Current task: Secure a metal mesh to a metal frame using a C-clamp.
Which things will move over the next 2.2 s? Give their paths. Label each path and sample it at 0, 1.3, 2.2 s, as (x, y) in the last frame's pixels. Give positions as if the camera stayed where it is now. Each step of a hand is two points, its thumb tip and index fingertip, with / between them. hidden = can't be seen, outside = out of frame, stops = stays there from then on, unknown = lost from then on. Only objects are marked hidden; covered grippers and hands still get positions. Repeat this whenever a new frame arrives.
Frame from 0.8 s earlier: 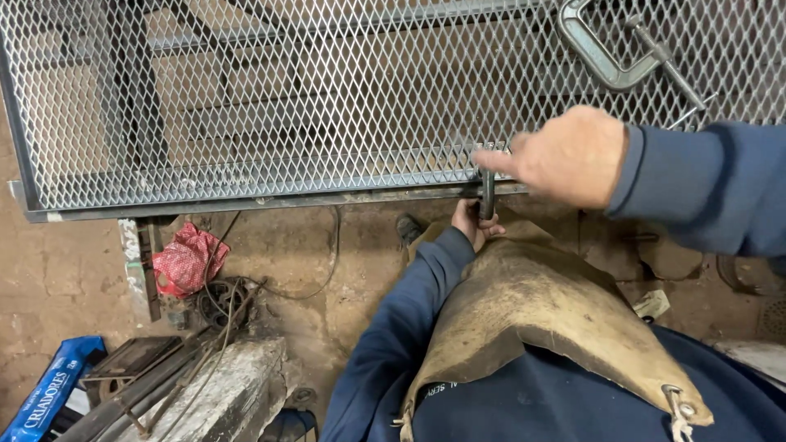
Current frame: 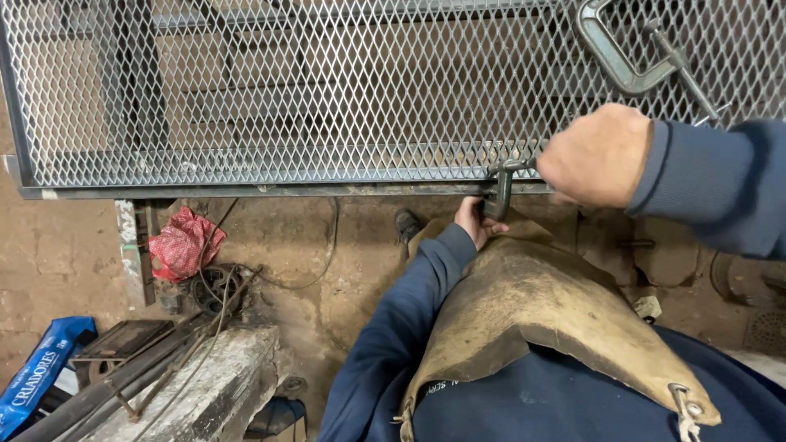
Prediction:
dark metal C-clamp: (501, 188) (505, 194) (516, 178)
left hand: (478, 194)/(497, 195) (525, 218)/(492, 195) (533, 198)/(517, 186)
right hand: (566, 185)/(586, 169) (531, 176)/(481, 163) (546, 174)/(516, 160)

